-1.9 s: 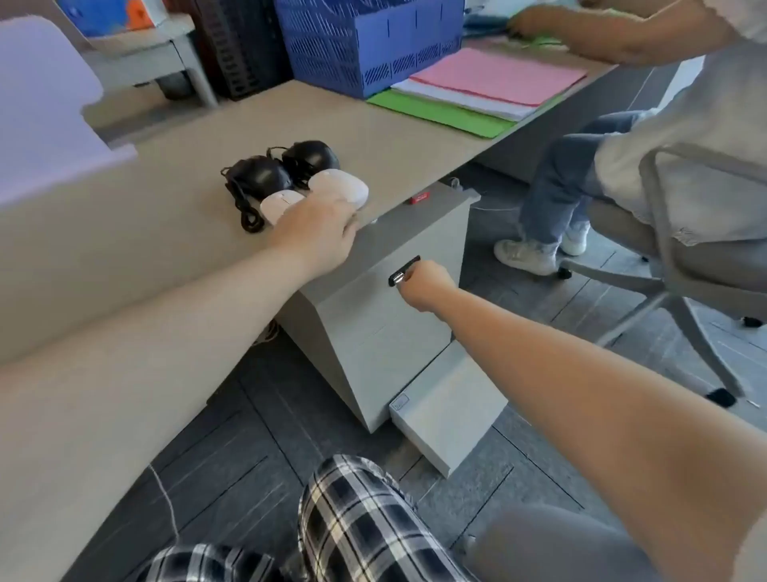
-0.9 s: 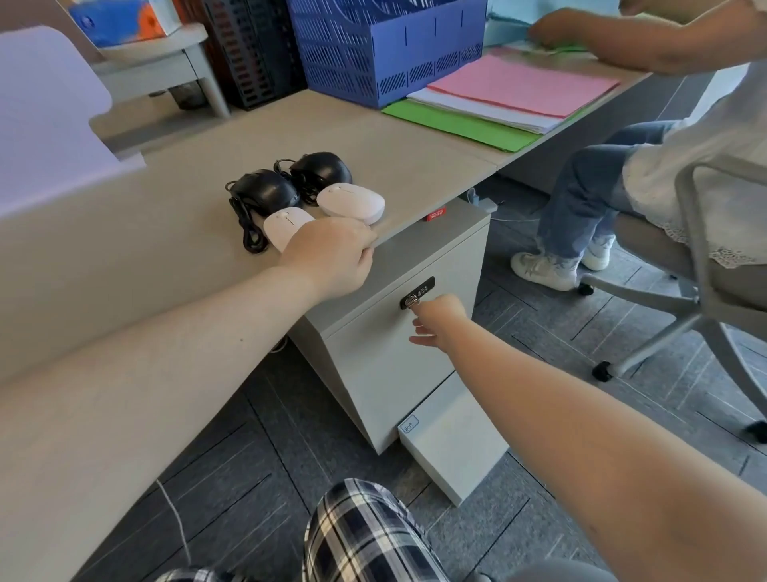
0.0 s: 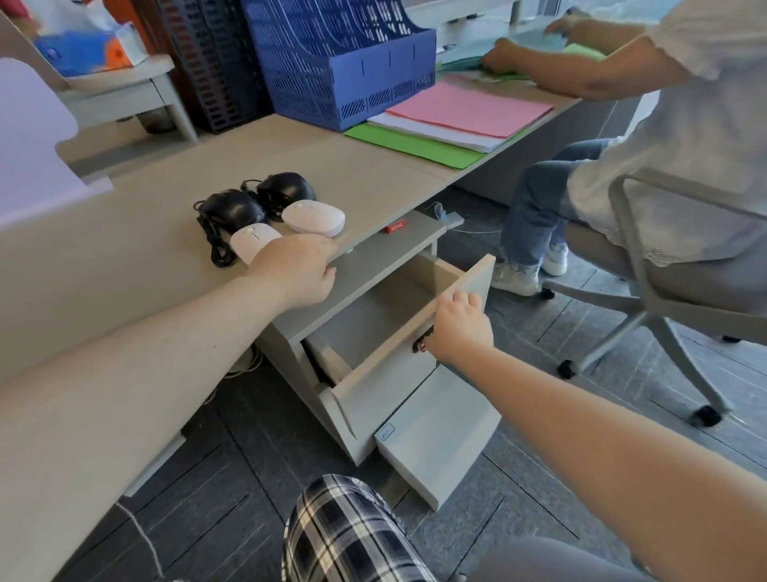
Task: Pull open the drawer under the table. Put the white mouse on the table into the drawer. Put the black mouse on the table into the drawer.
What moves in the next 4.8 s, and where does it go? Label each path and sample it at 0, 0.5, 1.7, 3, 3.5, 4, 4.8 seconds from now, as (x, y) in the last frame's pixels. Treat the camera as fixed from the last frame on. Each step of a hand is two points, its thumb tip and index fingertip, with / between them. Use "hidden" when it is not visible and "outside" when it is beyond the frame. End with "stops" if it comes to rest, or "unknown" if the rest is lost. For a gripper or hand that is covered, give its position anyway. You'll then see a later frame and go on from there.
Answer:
grey cabinet drawer: (401, 330) (406, 339) (438, 354) stops
white wireless mouse: (254, 242) (254, 242) (270, 248) hidden (387, 343) (388, 338) (379, 337)
white wireless mouse: (314, 218) (314, 218) (308, 217) (415, 303) (397, 312) stops
left hand: (331, 263)/(329, 254) (328, 268)/(327, 259) (303, 245)/(258, 232) (402, 339)/(371, 316) (406, 356)/(357, 319) (414, 347)/(356, 299) (295, 195)/(285, 193)
right hand: (438, 334)/(442, 314) (439, 317)/(448, 332) (309, 198)/(313, 186) (411, 312)/(419, 284) (391, 325)/(401, 299) (396, 309)/(407, 302) (364, 179)/(372, 185)

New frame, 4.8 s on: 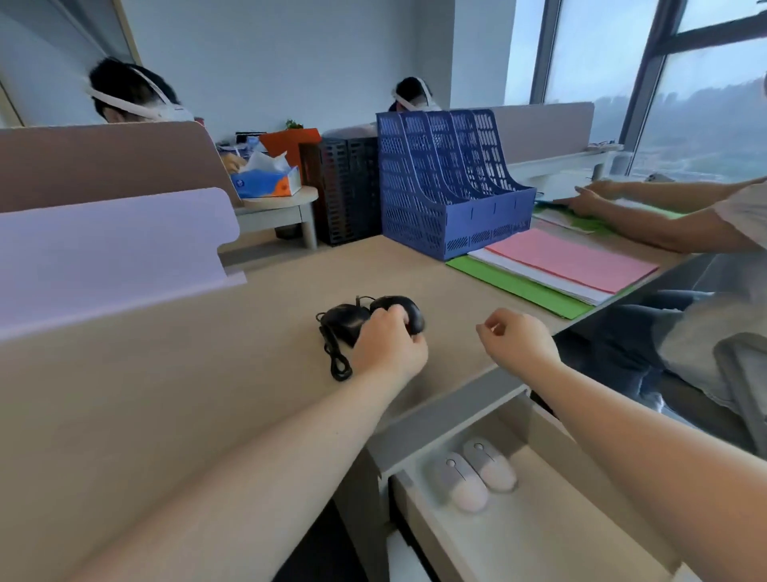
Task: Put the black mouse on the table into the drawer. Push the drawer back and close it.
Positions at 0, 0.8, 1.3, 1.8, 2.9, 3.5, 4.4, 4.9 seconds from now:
grey cabinet drawer: (533, 510) (533, 510) (533, 510) (533, 510) (533, 510) (533, 510) (494, 501) (466, 442)
black wired mouse: (346, 323) (363, 319) (396, 324) (540, 415) (533, 567) (526, 566) (526, 566) hidden
black wired mouse: (399, 313) (392, 306) (439, 298) (572, 387) (552, 520) (565, 533) (565, 533) hidden
left hand: (419, 329)/(408, 324) (392, 338)/(353, 309) (428, 345)/(381, 309) (584, 455)/(503, 381) outside/(500, 517) (509, 502)/(512, 492) (455, 371)/(441, 376) (430, 353)/(411, 376)
right hand: (482, 322)/(486, 326) (385, 312)/(403, 288) (434, 309)/(450, 303) (565, 400)/(574, 382) (534, 537)/(543, 486) (597, 490)/(595, 494) (577, 436)/(573, 449) (503, 406)/(498, 405)

